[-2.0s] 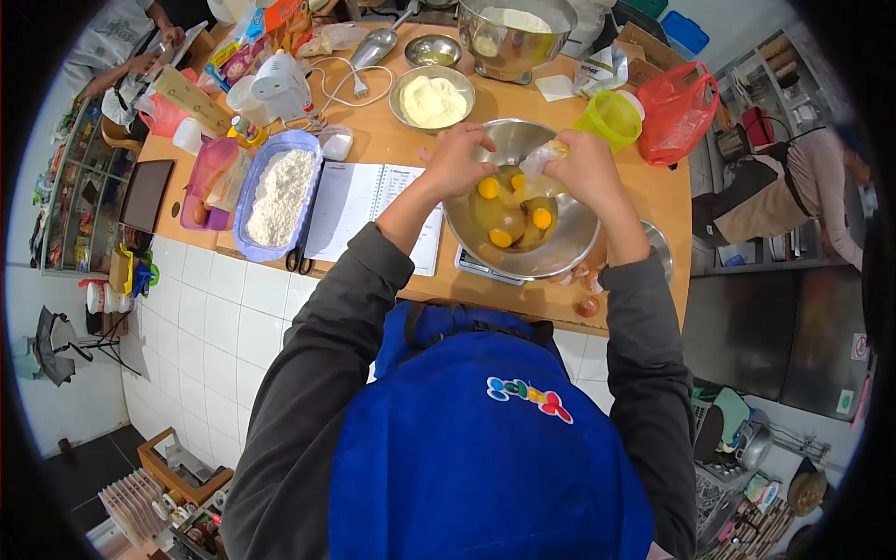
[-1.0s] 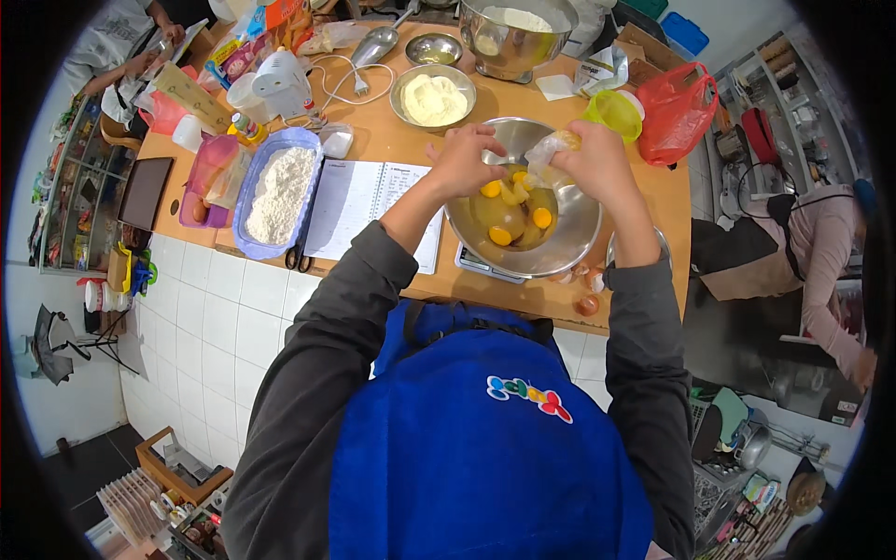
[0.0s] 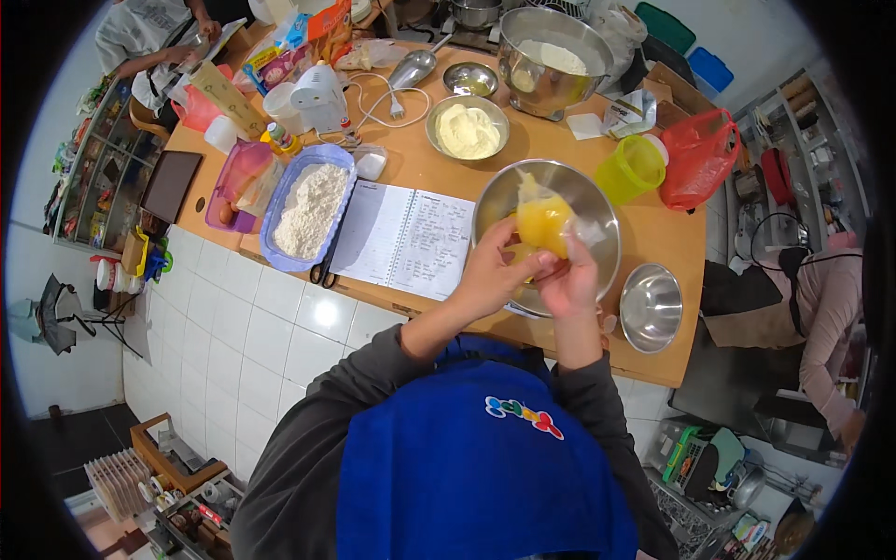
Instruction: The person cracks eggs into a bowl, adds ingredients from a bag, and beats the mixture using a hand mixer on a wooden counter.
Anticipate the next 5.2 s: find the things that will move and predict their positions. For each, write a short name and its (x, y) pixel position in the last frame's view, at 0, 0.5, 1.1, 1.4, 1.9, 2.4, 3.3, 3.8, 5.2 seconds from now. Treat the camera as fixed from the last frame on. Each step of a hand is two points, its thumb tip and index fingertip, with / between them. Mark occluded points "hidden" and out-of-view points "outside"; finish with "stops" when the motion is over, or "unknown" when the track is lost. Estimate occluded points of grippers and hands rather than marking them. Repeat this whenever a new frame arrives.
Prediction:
small clear plastic bag of yellow paste: (546, 224) (292, 220) (230, 215) (238, 213) (230, 215) stops
left hand: (539, 253)/(533, 226) (291, 237)/(286, 242) (226, 218)/(223, 217) (240, 215)/(234, 217) (208, 235)/(195, 245) (259, 189)/(266, 172) (393, 178)/(379, 143) (413, 180)/(393, 152) (427, 268)/(420, 222)
right hand: (570, 229)/(562, 220) (444, 271)/(445, 259) (429, 282)/(432, 274) (429, 284)/(437, 275) (417, 282)/(429, 271) (405, 292)/(417, 280) (430, 282)/(443, 269) (430, 280)/(444, 268) (436, 325)/(444, 324)

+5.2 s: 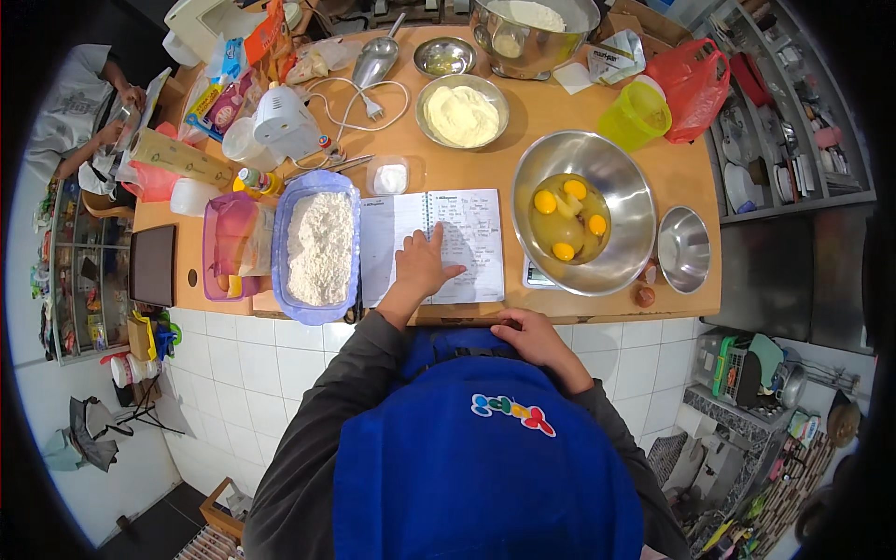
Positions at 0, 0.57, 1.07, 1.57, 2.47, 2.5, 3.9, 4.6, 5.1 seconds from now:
left hand: (461, 271)/(437, 226) (440, 279)/(418, 249) (402, 313)/(380, 289) (396, 303)/(375, 280) (414, 296)/(396, 267) (415, 296)/(396, 266) (384, 288)/(366, 266) (327, 201)/(316, 192) (315, 171)/(314, 170)
right hand: (494, 330)/(499, 324) (464, 263)/(467, 255) (397, 175)/(399, 176) (401, 179)/(402, 180) (564, 212)/(571, 213) (564, 213)/(571, 214) (438, 171)/(442, 173) (401, 176)/(403, 177) (580, 220)/(585, 221)

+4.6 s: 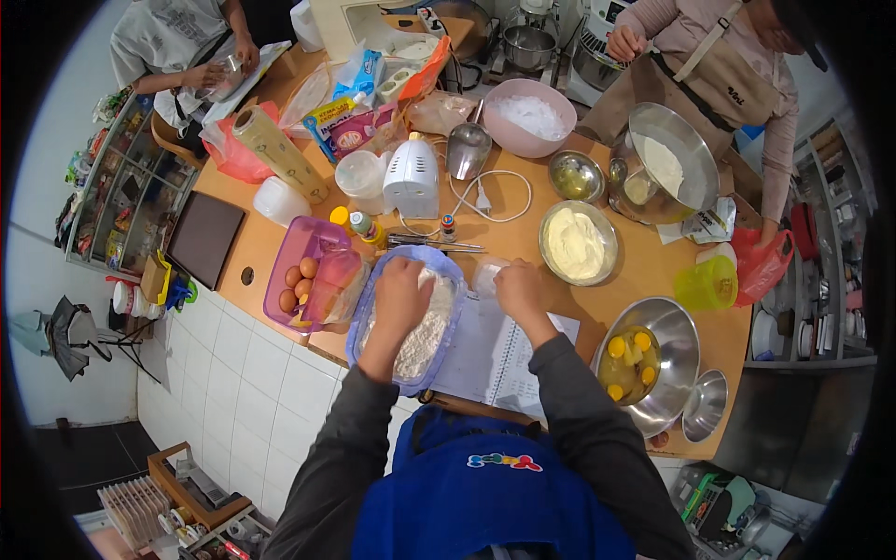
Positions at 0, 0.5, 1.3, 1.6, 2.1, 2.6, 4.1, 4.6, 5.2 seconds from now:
metal mixer beater: (437, 242) (437, 242) (437, 242) (450, 242) (449, 243) (453, 239) (527, 397) (525, 388) (525, 351)
metal mixer beater: (440, 248) (440, 248) (440, 248) (451, 247) (449, 250) (452, 249) (532, 405) (530, 394) (519, 355)
left hand: (430, 282)/(421, 268) (415, 235)/(412, 231) (410, 243)/(408, 239) (407, 243)/(407, 240) (411, 243)/(421, 237) (415, 237)/(425, 228) (464, 321)/(462, 316) (425, 209)/(375, 190) (437, 186)/(371, 186)
right hand: (501, 279)/(502, 279) (639, 370)/(641, 372) (636, 366)/(637, 370) (641, 363)/(641, 363) (634, 367)/(635, 368) (638, 361)/(645, 353) (519, 382)/(514, 377) (520, 375)/(517, 368) (528, 374)/(529, 366)

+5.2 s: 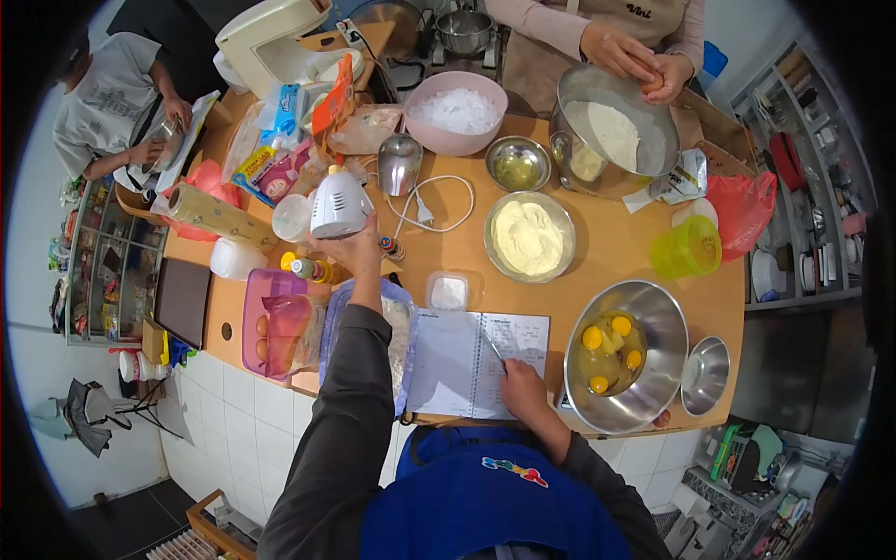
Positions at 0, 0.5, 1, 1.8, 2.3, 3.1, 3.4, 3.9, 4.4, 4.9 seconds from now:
white electric hand mixer: (340, 204) (341, 209) (302, 193) (430, 417) (604, 317) (615, 333) (569, 345) (558, 386) (571, 407) (536, 438)
metal mixer beater: (500, 356) (495, 347) (493, 347) (520, 456) (520, 456) (443, 453) outside outside outside outside
metal mixer beater: (496, 360) (491, 353) (489, 354) (496, 415) stops
left hand: (375, 209)/(312, 224) (369, 219)/(311, 227) (335, 211)/(263, 221) (440, 475)/(385, 385) (472, 386)/(475, 380) (448, 391)/(439, 373) (386, 443)/(348, 404) (249, 421)/(275, 399) (270, 445)/(304, 418) (337, 422)/(341, 391)
right hand: (507, 378)/(507, 369) (509, 376)/(510, 371) (507, 374)/(507, 367) (502, 433)/(487, 377) (610, 390)/(637, 350) (617, 395)/(644, 359) (580, 398)/(604, 360) (578, 429)/(586, 375) (572, 455)/(586, 410) (554, 467)/(575, 440)

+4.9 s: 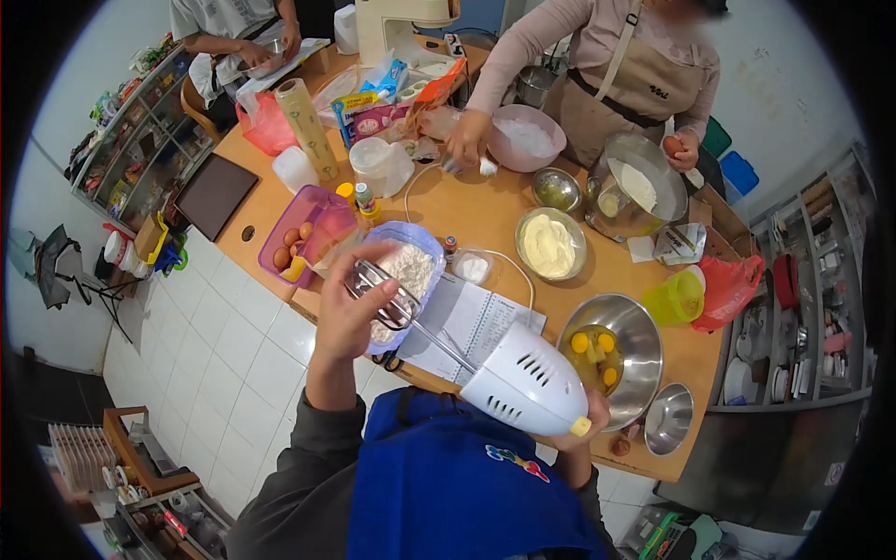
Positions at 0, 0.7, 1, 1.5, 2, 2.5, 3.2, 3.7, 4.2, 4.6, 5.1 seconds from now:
white electric hand mixer: (526, 382) (545, 375) (581, 322) (566, 318) (562, 329) (549, 343) (543, 383) (552, 387) (546, 382) (528, 387) (524, 383)
metal mixer beater: (403, 311) (409, 316) (513, 216) (504, 213) (489, 226) (457, 249) (411, 351) (415, 356) (412, 337) (403, 335) (389, 319)
metal mixer beater: (481, 378) (481, 378) (481, 378) (465, 359) (370, 334) (346, 294) (310, 236) (414, 289) (439, 299) (431, 310) (411, 287)
left hand: (382, 273)/(390, 260) (372, 240)/(410, 250) (459, 328)/(463, 307) (489, 390)/(495, 385) (325, 284)/(329, 270) (293, 242)/(310, 243) (234, 212)/(258, 215) (318, 256)/(358, 228) (390, 229)/(416, 246) (401, 254)/(418, 276) (315, 208)/(402, 199)
right hand: (538, 413)/(562, 391) (549, 437)/(571, 384) (603, 378)/(605, 337) (589, 362)/(590, 332) (581, 382)/(596, 335) (566, 402)/(575, 349) (577, 438)/(570, 378) (571, 464)/(574, 403) (575, 442)/(574, 389) (539, 447)/(562, 396) (555, 450)/(549, 387)

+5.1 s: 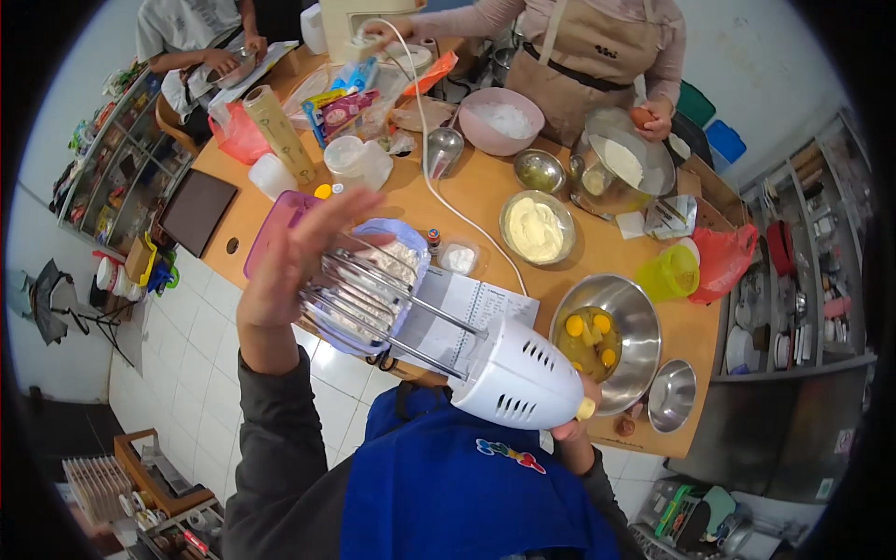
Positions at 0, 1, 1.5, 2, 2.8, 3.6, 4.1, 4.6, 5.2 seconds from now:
white electric hand mixer: (517, 375) (659, 382) (642, 392) (644, 390) (645, 383) (664, 384) (666, 408) (668, 412) (680, 497)
metal mixer beater: (367, 328) (656, 186) (637, 204) (640, 196) (633, 200) (670, 188) (675, 220) (693, 224) (728, 369)
metal mixer beater: (392, 287) (675, 172) (658, 192) (660, 182) (655, 187) (690, 177) (701, 209) (713, 216) (742, 370)
left hand: (276, 222)/(367, 200) (444, 286)/(435, 274) (441, 299)/(433, 290) (430, 308)/(422, 299) (278, 236)/(270, 233) (412, 291)/(409, 277) (485, 264)/(484, 262) (462, 278)/(470, 272) (432, 363)/(431, 362)
right hand: (554, 443)/(544, 376) (680, 469)/(700, 417) (652, 481)/(684, 423) (671, 479)/(687, 416) (656, 466)/(683, 414) (682, 474)/(703, 415) (687, 507)/(707, 441) (684, 503)/(702, 448) (680, 558)/(690, 524)

